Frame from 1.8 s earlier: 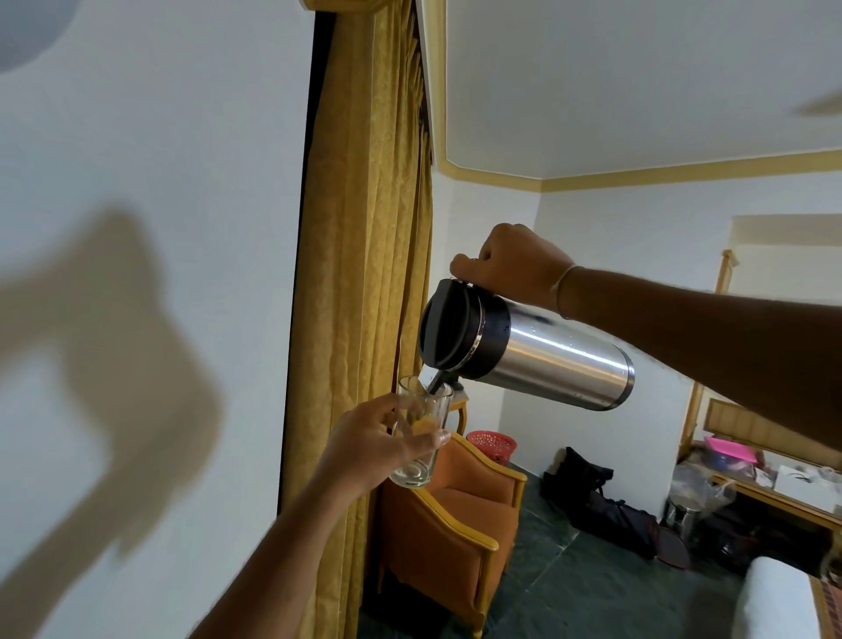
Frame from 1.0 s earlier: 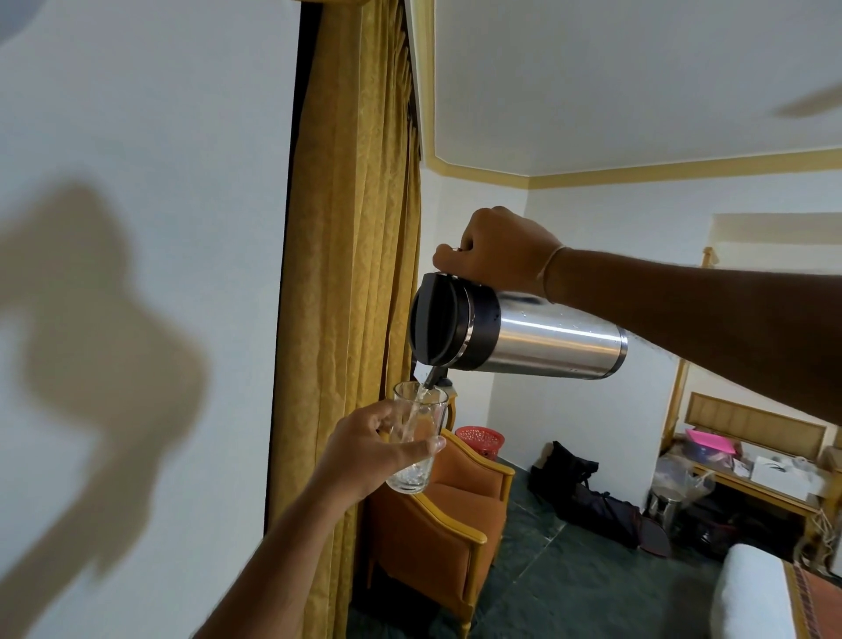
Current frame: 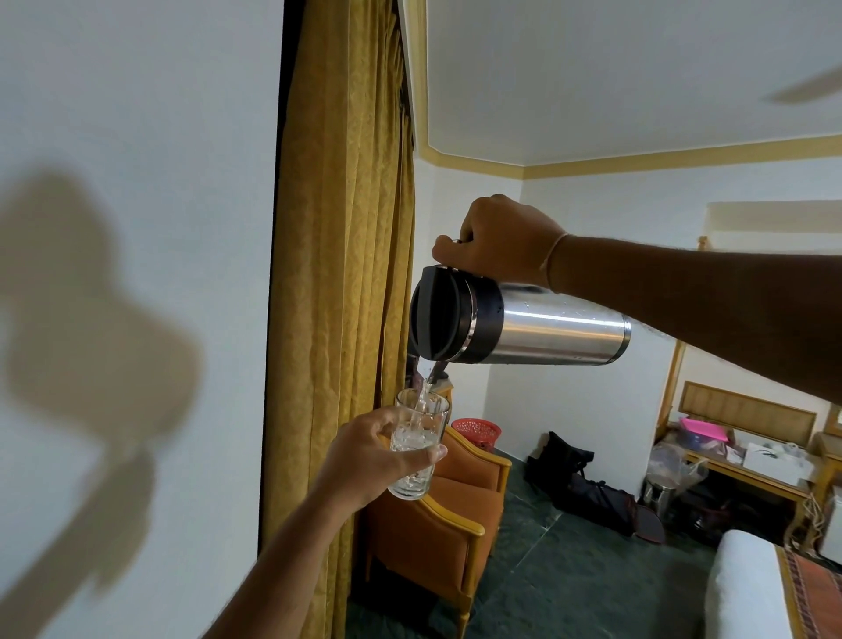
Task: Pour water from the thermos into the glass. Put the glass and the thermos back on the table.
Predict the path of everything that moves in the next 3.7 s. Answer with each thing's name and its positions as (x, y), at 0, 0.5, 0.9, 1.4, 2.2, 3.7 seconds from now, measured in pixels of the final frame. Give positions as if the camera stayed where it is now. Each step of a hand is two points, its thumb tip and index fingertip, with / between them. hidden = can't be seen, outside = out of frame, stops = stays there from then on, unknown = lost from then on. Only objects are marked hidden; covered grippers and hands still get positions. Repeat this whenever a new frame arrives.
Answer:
clear drinking glass: (417, 444) (413, 444) (411, 438) (401, 443) outside outside
steel thermos with black lid: (518, 323) (512, 322) (511, 337) (507, 390) outside outside
left hand: (445, 452)/(422, 419) (440, 451)/(411, 416) (439, 445)/(420, 417) (431, 452)/(409, 423) outside outside
right hand: (435, 243)/(483, 263) (430, 242)/(479, 264) (434, 237)/(492, 269) (533, 258)/(527, 304) outside outside

